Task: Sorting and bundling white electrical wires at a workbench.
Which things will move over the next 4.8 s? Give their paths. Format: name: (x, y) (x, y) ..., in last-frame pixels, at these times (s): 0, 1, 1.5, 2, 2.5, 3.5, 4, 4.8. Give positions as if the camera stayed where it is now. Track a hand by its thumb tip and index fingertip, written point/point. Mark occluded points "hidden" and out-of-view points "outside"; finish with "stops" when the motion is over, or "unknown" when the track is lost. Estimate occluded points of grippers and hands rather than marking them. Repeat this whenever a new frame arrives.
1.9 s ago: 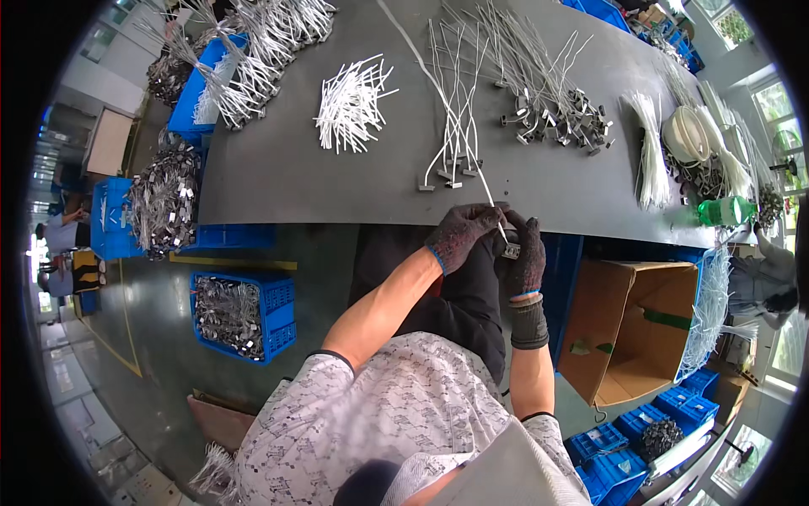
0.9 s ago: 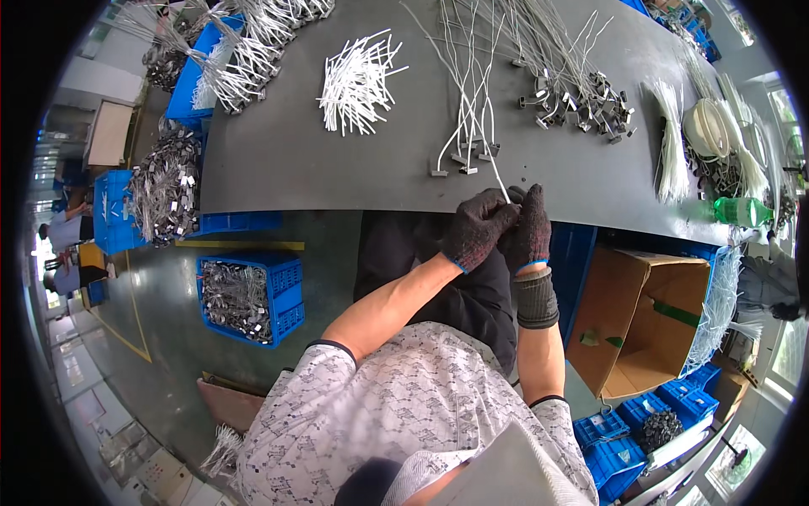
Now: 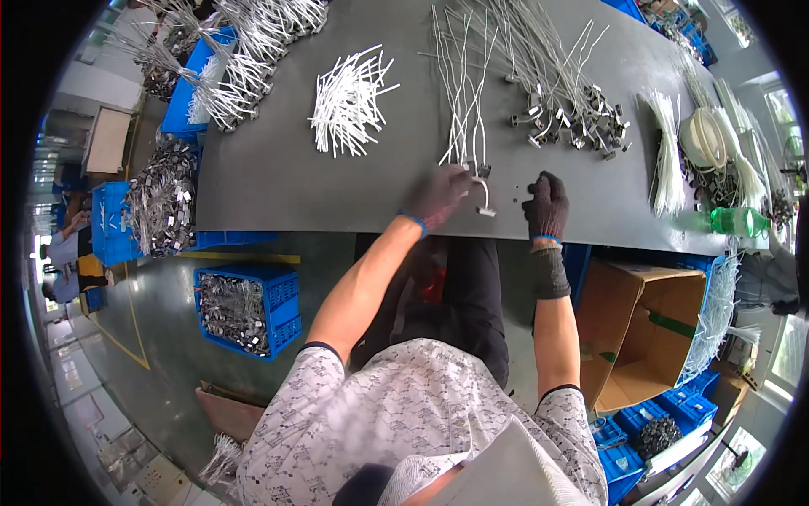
wire with metal end cap: hidden (552, 145) (536, 262) (518, 243) (498, 124) (479, 128) stops
wire with metal end cap: hidden hidden hidden hidden hidden (550, 143) (567, 205) (549, 254)
short white sleeve tube: hidden (350, 151) (416, 141) (434, 115) (515, 189) (485, 180) stops
left hand: (467, 180)/(465, 183) (359, 166)/(358, 173) (434, 165)/(436, 163) (454, 137)/(457, 139) (531, 215)/(530, 219) (372, 143)/(356, 145) (368, 136)/(354, 136) (362, 146)/(366, 146)
right hand: (541, 176)/(533, 175) (552, 208)/(543, 198) (526, 352)/(527, 348) (529, 330)/(531, 328) (532, 256)/(542, 244) (544, 195)/(543, 197) (548, 302)/(551, 297) (524, 350)/(524, 347)

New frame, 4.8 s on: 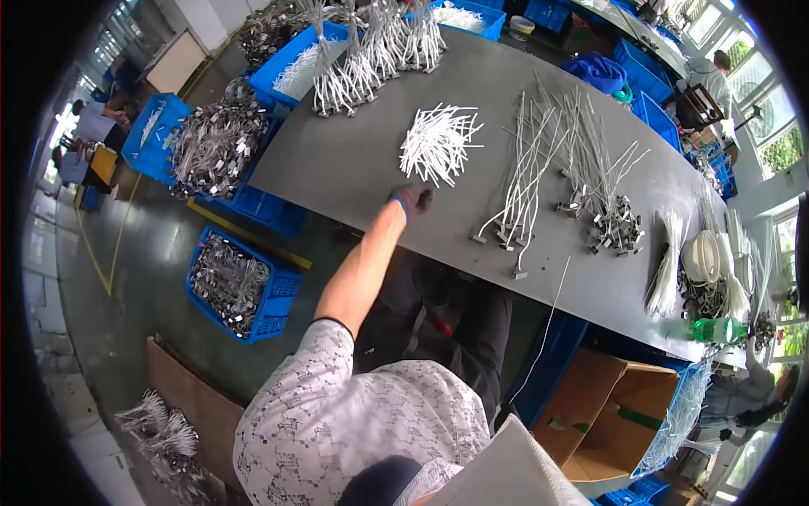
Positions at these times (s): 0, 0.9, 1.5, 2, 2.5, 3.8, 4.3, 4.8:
wire with metal end cap: (546, 331) (525, 314) (523, 314) (520, 313) (544, 240) (537, 202) stops
wire with metal end cap: hidden hidden hidden hidden hidden (585, 216) (593, 255) (558, 302)
short white sleeve tube: (423, 181) (548, 193) (523, 175) (519, 175) (540, 257) (522, 248) (522, 248) hidden
short white sleeve tube: hidden hidden hidden hidden hidden hidden (440, 196) (517, 220)
left hand: (431, 183)/(433, 185) (535, 218)/(535, 218) (535, 208)/(536, 208) (529, 209)/(530, 207) (552, 274)/(547, 274) (427, 193)/(415, 192) (447, 210)/(446, 214) (529, 231)/(527, 234)
right hand: (504, 408)/(503, 407) (514, 392)/(513, 391) (504, 389)/(506, 389) (501, 393)/(503, 389) (520, 360)/(523, 353) (569, 257)/(566, 259) (556, 317)/(563, 315) (514, 391)/(514, 384)

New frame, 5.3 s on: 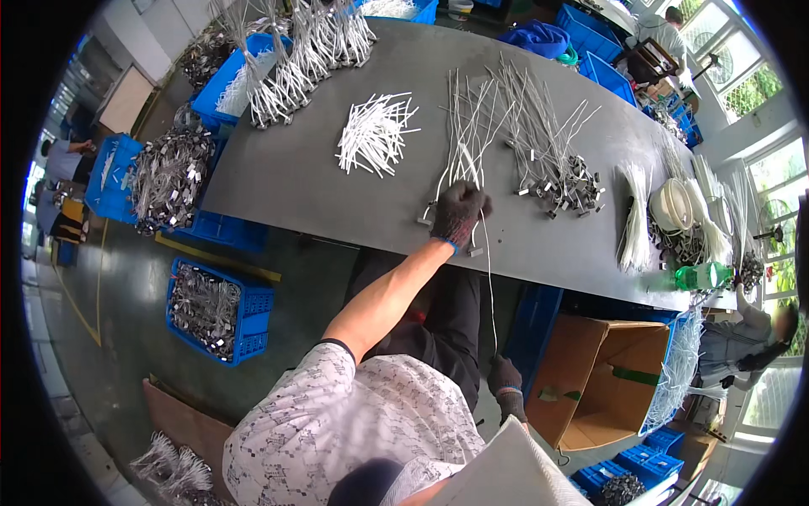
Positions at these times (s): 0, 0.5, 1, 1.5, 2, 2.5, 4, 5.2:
wire with metal end cap: (490, 281) (481, 185) (502, 183) (487, 175) (481, 177) (481, 177) hidden hidden
wire with metal end cap: hidden hidden hidden hidden (529, 175) (515, 273) (490, 222) (482, 180)
short white sleeve tube: (469, 166) (496, 237) (498, 238) (480, 213) (476, 224) (476, 224) hidden hidden
short white sleeve tube: hidden hidden hidden hidden hidden hidden (489, 207) (477, 224)
left hand: (484, 191)/(483, 198) (508, 264)/(503, 271) (498, 265)/(495, 263) (478, 221)/(475, 231) (383, 167)/(370, 170) (376, 172)/(367, 172) (503, 225)/(500, 232) (337, 172)/(334, 174)
right hand: (498, 368)/(495, 363) (502, 286)/(496, 285) (482, 273)/(499, 258) (509, 215)/(519, 209) (520, 221)/(524, 224) (504, 366)/(508, 366) (496, 326)/(498, 320) (519, 216)/(524, 218)

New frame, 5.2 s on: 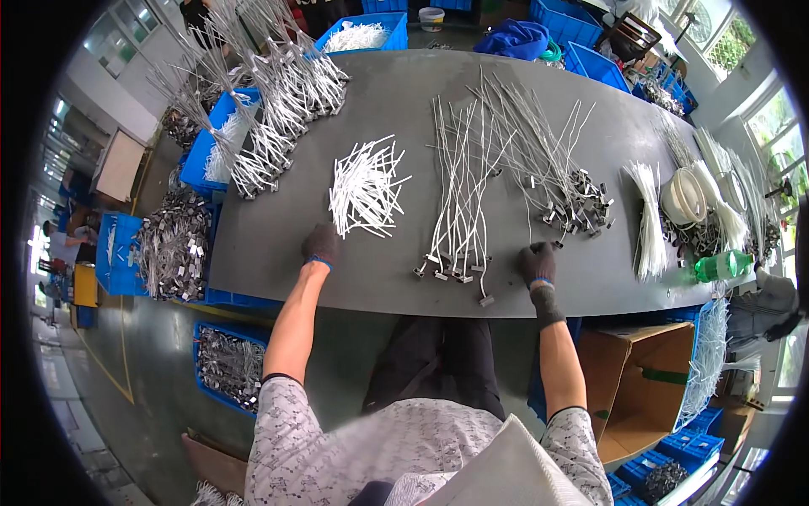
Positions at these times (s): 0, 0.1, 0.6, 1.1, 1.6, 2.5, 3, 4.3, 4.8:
wire with metal end cap: (525, 190) (530, 202) (543, 309) (502, 291) (495, 308) (482, 225) (482, 225) hidden hidden
wire with metal end cap: hidden hidden hidden hidden hidden (541, 324) (534, 305) (506, 207) (463, 226)
short white sleeve tube: hidden hidden (374, 253) (479, 226) (467, 210) (483, 271) (483, 271) hidden hidden
short white sleeve tube: hidden hidden hidden hidden hidden (455, 280) (452, 269) (500, 273) (475, 274)
left hand: (334, 233)/(332, 235) (334, 233)/(333, 235) (374, 252)/(377, 259) (478, 232)/(482, 233) (474, 247)/(474, 248) (450, 298)/(440, 293) (461, 283)/(463, 288) (499, 313)/(500, 303) (444, 245)/(433, 246)
right hand: (527, 248)/(533, 248) (533, 259)/(537, 259) (532, 403)/(534, 400) (514, 377)/(515, 376) (520, 399)/(520, 398) (517, 420)/(516, 415) (519, 406)/(518, 400) (510, 295)/(495, 295) (485, 207)/(492, 201)

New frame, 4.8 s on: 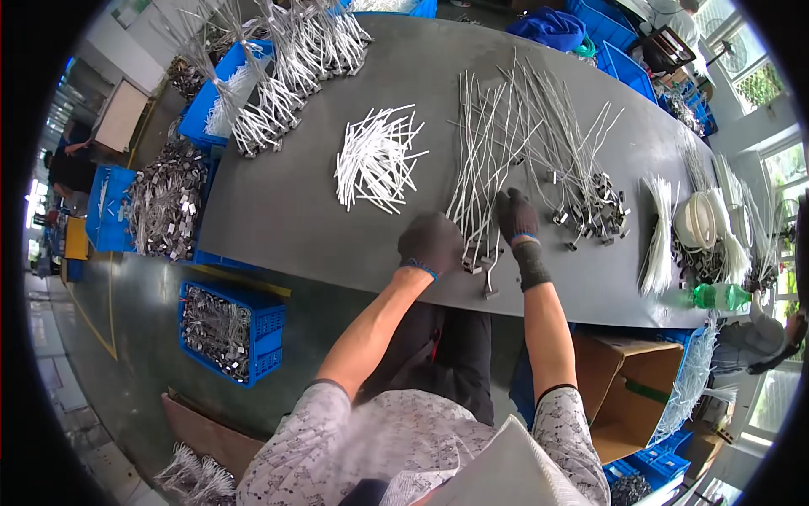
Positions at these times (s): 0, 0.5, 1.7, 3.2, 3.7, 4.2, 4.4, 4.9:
wire with metal end cap: hidden (517, 121) (516, 318) (518, 202) (480, 208) (500, 202) (504, 212) (493, 192)
short white sleeve tube: hidden hidden (380, 201) (516, 280) (500, 281) (509, 279) (507, 273) (509, 227)
left hand: (455, 230)/(443, 230) (420, 198)/(416, 203) (400, 208)/(402, 210) (525, 300)/(516, 296) (519, 298)/(517, 291) (515, 304)/(513, 299) (513, 299)/(507, 298) (390, 211)/(375, 207)
right hand: (503, 195)/(510, 190) (514, 167)/(523, 162) (507, 405)/(507, 403) (510, 335)/(526, 319) (493, 316)/(508, 294) (501, 321)/(512, 300) (511, 300)/(515, 286) (565, 238)/(571, 242)

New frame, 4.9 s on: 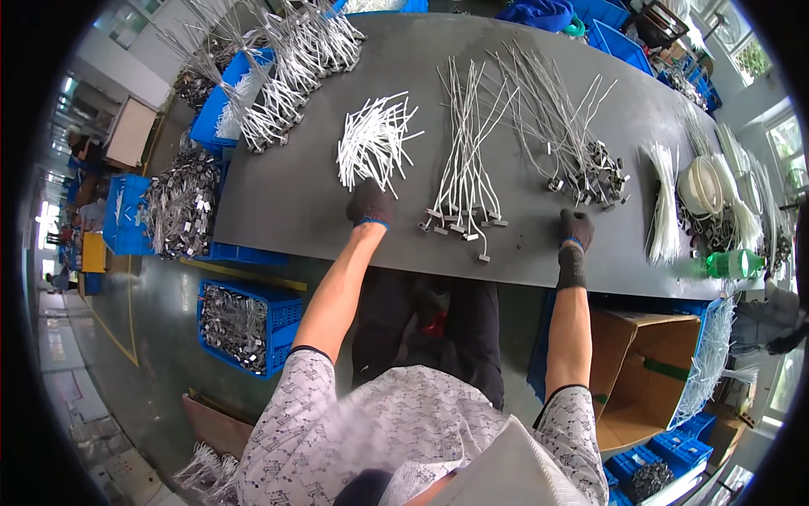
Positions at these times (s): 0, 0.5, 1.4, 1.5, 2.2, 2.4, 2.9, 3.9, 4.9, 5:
wire with metal end cap: (560, 158) (570, 242) (508, 269) (511, 270) (499, 216) (520, 223) (491, 178) hidden hidden hidden
short white sleeve tube: hidden hidden (426, 150) (431, 153) (509, 250) (515, 290) (487, 233) hidden hidden hidden
bundle of white plastic tie strips: (665, 205) (665, 205) (665, 205) (665, 205) (665, 205) (665, 205) (665, 205) (654, 181) (648, 177) (648, 178)
left hand: (390, 190)/(377, 188) (393, 190)/(388, 188) (447, 177)/(450, 174) (451, 180)/(453, 177) (516, 281)/(520, 273) (517, 330)/(524, 322) (480, 231)/(470, 223) (561, 238)/(569, 234) (547, 259)/(546, 261) (546, 259)/(546, 261)
right hand: (566, 208)/(573, 213) (552, 330)/(558, 326) (518, 362)/(518, 357) (518, 363)/(517, 357) (515, 337)/(517, 326) (534, 325)/(521, 310) (624, 262)/(627, 259) (652, 211)/(665, 209) (654, 206)/(664, 202) (655, 205)/(664, 202)

